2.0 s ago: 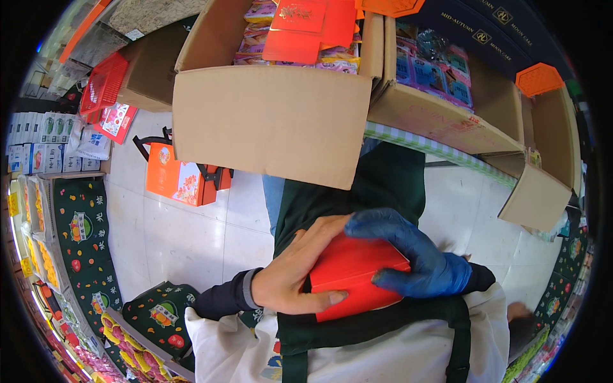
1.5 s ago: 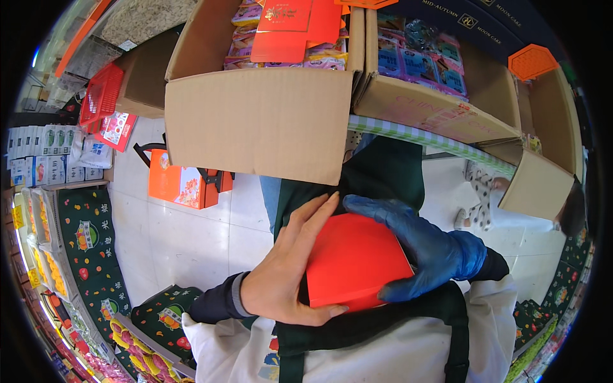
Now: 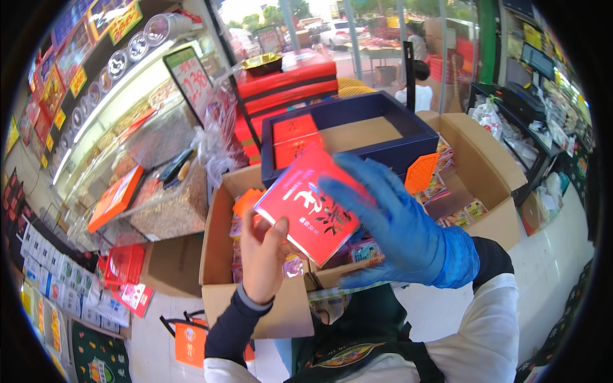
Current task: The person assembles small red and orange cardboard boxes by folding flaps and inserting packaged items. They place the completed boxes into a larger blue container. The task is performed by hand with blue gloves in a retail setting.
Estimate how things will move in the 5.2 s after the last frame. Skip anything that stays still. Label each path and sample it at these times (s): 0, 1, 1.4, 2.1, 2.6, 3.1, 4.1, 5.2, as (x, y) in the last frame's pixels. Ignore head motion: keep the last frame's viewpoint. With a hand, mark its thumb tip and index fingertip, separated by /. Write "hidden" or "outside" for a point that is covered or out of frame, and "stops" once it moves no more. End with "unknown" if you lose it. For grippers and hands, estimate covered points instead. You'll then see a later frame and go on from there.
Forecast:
small red cardboard box: (309, 206) (379, 122) (371, 122) (362, 127) stops
small red cardboard box: hidden (271, 230) (274, 233) (246, 250) (256, 308) (256, 321) (233, 315) (265, 313)
left hand: (282, 220)/(267, 202) (256, 235)/(244, 238) (266, 241)/(248, 236) (222, 271)/(222, 254) (227, 337)/(211, 311) (209, 339)/(198, 313) (213, 332)/(164, 318) (217, 336)/(204, 317)
right hand: (347, 267)/(334, 176) (398, 123)/(367, 97) (380, 135)/(358, 117) (305, 240)/(270, 234) (293, 328)/(269, 320) (296, 341)/(272, 330) (269, 337)/(243, 326) (260, 317)/(262, 258)

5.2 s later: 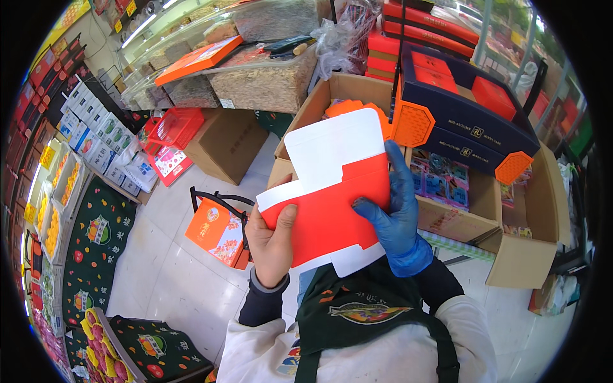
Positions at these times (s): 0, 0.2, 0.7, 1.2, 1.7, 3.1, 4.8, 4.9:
small red cardboard box: (330, 213) (335, 236) (357, 277) (357, 291) (357, 286) (356, 287) (356, 287) (358, 282)
left hand: (294, 207)/(282, 183) (300, 218)/(295, 187) (334, 264)/(337, 226) (337, 267)/(344, 268) (343, 276)/(342, 263) (341, 273)/(349, 265) (348, 293)/(356, 272) (345, 292)/(352, 268)
right hand: (353, 205)/(385, 145) (354, 223)/(374, 162) (369, 265)/(368, 235) (371, 271)/(363, 263) (377, 274)/(371, 249) (379, 266)/(367, 264) (376, 292)/(369, 271) (379, 297)/(381, 256)

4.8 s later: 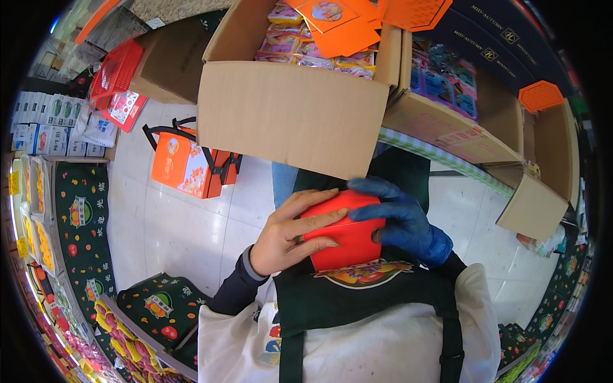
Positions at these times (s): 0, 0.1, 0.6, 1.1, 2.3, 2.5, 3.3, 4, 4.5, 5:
small red cardboard box: (343, 232) (345, 227) (458, 167) (374, 120) (367, 195) (369, 213) (374, 227) (368, 224) (377, 232) (393, 234)
mooncake in yellow wrapper: hidden hidden hidden hidden (475, 203) (469, 210) (372, 206) hidden hidden hidden
left hand: (332, 240)/(341, 210) (328, 242)/(335, 209) (437, 183)/(409, 106) (324, 107)/(342, 90) (344, 239)/(321, 150) (356, 252)/(339, 167) (347, 246)/(343, 186) (346, 240)/(330, 185) (349, 234)/(352, 210) (364, 229)/(369, 196)
right hand: (370, 238)/(359, 207) (376, 248)/(376, 187) (435, 233)/(426, 243) (526, 119)/(525, 120) (490, 231)/(513, 205) (488, 234)/(503, 200) (465, 274)/(462, 228) (409, 218)/(405, 198) (406, 239)/(403, 219) (420, 231)/(434, 184)

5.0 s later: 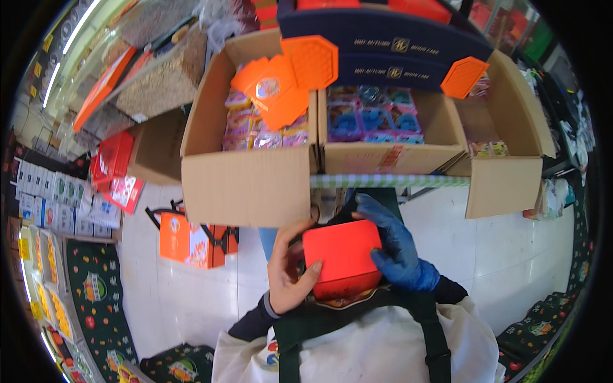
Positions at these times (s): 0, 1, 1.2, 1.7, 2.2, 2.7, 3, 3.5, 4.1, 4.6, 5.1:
small red cardboard box: (343, 259) (342, 273) (343, 272) (343, 271) (349, 282) (351, 280) (348, 279) (350, 274) (376, 177) outside (443, 15)
left hand: (317, 260)/(314, 234) (316, 255)/(318, 251) (314, 252)/(317, 246) (322, 248)/(333, 242) (312, 311)/(352, 240) (339, 320)/(365, 237) (346, 323)/(361, 249) (336, 304)/(359, 236) (357, 208)/(345, 137) outside (376, 13)/(377, 16)
right hand: (370, 250)/(368, 209) (366, 273)/(356, 245) (359, 289)/(353, 243) (358, 291)/(351, 243) (368, 298)/(352, 275) (367, 301)/(355, 282) (356, 299)/(346, 284) (362, 267)/(337, 235) (396, 215)/(375, 143) (456, 7)/outside (457, 34)/outside

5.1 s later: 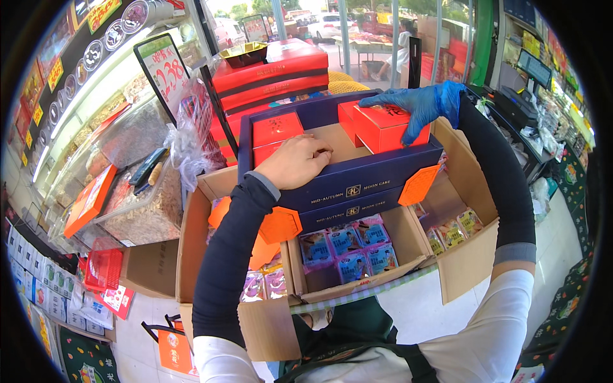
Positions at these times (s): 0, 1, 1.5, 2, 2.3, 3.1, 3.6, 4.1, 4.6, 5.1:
small red cardboard box: (389, 127) (367, 133) (370, 145) stops
small orange cardboard box with floral emblem: (257, 241) (257, 241) (246, 219) (196, 246) (240, 346) (289, 331) (317, 348) (333, 372) (327, 372) (340, 382)
left hand: (326, 155)/(328, 153) (229, 159)/(231, 153) (252, 229)/(246, 238) (202, 263)/(200, 251) (255, 382)/(235, 347) (267, 339)/(206, 319) (296, 352)/(238, 325) (293, 367)/(294, 358) (301, 382)/(278, 346) outside/(299, 372)
right hand: (404, 146)/(362, 103) (366, 140)/(348, 122) (368, 286)/(350, 286) (320, 299)/(309, 268) (269, 345)/(263, 286) (303, 343)/(291, 323) (329, 338)/(322, 305) (339, 342)/(326, 329) (339, 363)/(321, 338) (348, 382)/(336, 367)

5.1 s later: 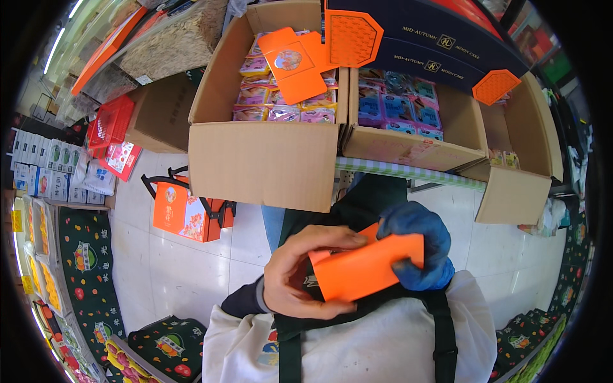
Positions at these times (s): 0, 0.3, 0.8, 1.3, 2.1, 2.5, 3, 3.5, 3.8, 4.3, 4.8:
small orange cardboard box with floral emblem: (364, 266) (356, 287) (358, 278) (365, 269) (369, 270) (375, 263) (283, 214) (242, 176) (232, 153) (252, 151) (267, 142)
mooncake in pink and blue wrapper: hidden hidden hidden hidden hidden hidden hidden hidden (423, 123) (289, 260) (318, 249)
left hand: (344, 311)/(346, 225) (308, 327)/(394, 214) (335, 327)/(380, 220) (348, 316)/(380, 218) (349, 316)/(386, 235) (349, 309)/(390, 225) (188, 188)/(266, 145) (179, 172)/(223, 136) (203, 177)/(237, 151) (222, 166)/(268, 136) (218, 169)/(262, 139)
right hand: (393, 263)/(394, 231) (394, 301)/(400, 284) (384, 271)/(385, 260) (392, 254)/(394, 231) (375, 270)/(363, 244) (392, 261)/(377, 238) (367, 124)/(354, 108) (377, 105)/(365, 100) (449, 151)/(435, 137) (343, 244)/(325, 275) (373, 245)/(358, 280)

